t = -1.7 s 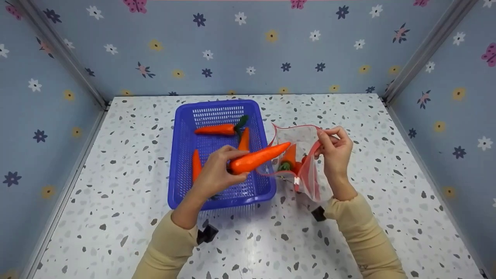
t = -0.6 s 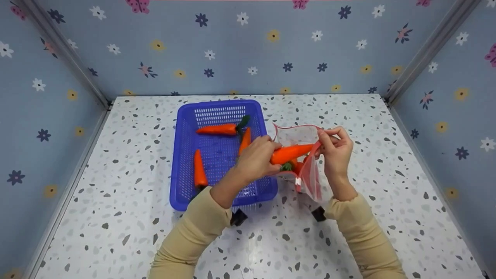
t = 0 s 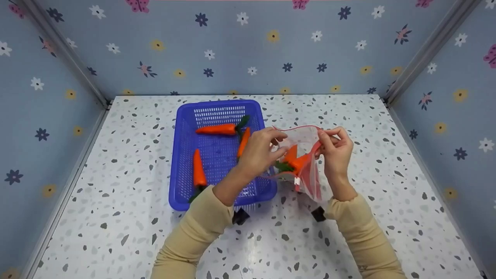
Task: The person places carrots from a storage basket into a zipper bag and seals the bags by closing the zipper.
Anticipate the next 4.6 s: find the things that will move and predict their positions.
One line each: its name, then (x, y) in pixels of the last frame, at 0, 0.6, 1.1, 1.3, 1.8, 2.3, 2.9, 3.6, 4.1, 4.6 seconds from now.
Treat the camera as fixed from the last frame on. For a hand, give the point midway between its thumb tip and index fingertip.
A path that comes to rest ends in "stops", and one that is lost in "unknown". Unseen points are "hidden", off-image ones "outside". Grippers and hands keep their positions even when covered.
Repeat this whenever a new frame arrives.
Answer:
orange toy carrot: (243, 143) (243, 143) (243, 143) (243, 143) (243, 143) (246, 142) (246, 141) (243, 138) (247, 128) (251, 122)
left hand: (282, 139) (257, 124) (245, 123) (243, 128) (239, 141) (242, 151) (239, 148) (237, 138) (238, 132) (241, 130)

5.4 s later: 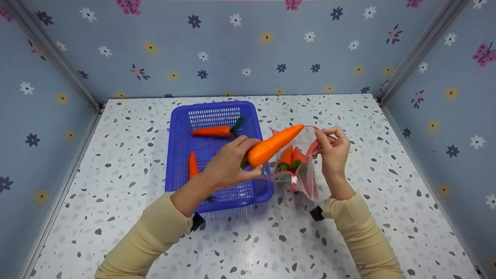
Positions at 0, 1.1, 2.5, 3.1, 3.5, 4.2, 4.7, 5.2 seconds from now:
orange toy carrot: (274, 146) (287, 156) stops
orange toy carrot: (193, 167) (193, 167) (193, 167) (191, 163) (192, 163) (196, 164) (202, 164) (212, 158)
left hand: (256, 152) (275, 151) (223, 166) (200, 170) (194, 172) (193, 169) (195, 171) (203, 163)

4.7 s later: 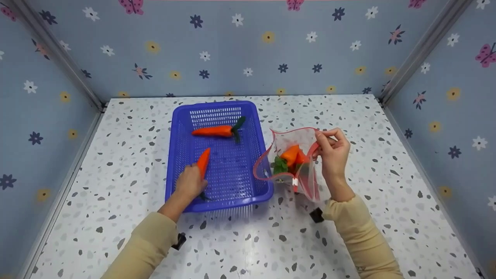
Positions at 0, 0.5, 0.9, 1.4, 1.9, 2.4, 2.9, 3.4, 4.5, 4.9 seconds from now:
orange toy carrot: (202, 164) (213, 157) (226, 154) (251, 153) (272, 154) (283, 155) (290, 148) (291, 151) (288, 167) (288, 167)
left hand: (196, 171) (204, 162) (216, 159) (237, 160) (256, 159) (269, 159) (274, 152) (276, 154) (270, 136) (251, 119)

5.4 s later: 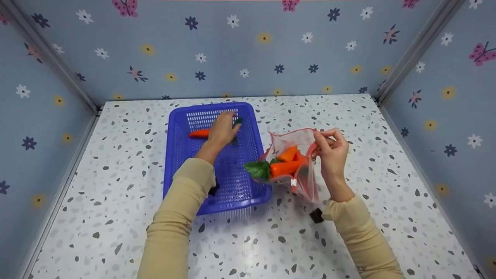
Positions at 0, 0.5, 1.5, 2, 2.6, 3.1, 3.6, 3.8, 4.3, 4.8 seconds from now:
orange toy carrot: (203, 133) (210, 133) (214, 136) (221, 140) (227, 136) (228, 130) (234, 128) (236, 131) (253, 142) (274, 156)
left hand: (232, 116) (218, 122) (212, 135) (212, 141) (218, 136) (221, 131) (228, 129) (230, 130) (247, 140) (267, 155)

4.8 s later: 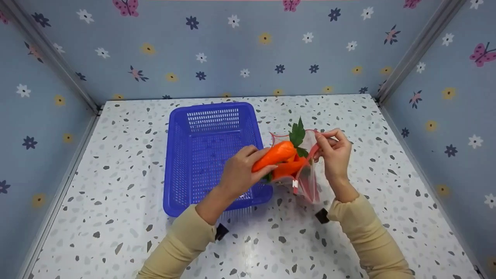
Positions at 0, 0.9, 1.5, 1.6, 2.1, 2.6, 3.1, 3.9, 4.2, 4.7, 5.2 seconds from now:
orange toy carrot: (275, 156) (293, 157) (288, 158) (288, 158) (285, 163) (285, 166) (296, 156) (302, 150) (305, 149) (308, 141) (311, 141)
clear zipper bag with red trim: (296, 165) (297, 164) (297, 163) (297, 163) (296, 162) (298, 163) (304, 161) (306, 158) (309, 158) (313, 155) (311, 151)
left hand: (268, 155) (288, 153) (286, 139) (282, 136) (268, 134) (271, 140) (263, 124) (261, 119) (261, 119) (257, 120) (271, 116)
right hand: (312, 132) (310, 131) (312, 127) (313, 126) (315, 124) (314, 125) (323, 127) (346, 177) (353, 172) (363, 137) (346, 128)

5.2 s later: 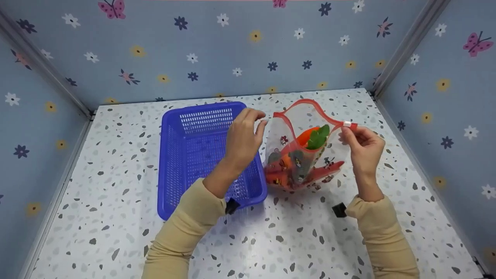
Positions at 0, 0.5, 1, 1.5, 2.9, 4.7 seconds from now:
left hand: (262, 116) (316, 114) (327, 118) (322, 119) (286, 124) unknown
right hand: (339, 125) (329, 123) (323, 124) (323, 124) (365, 124) unknown

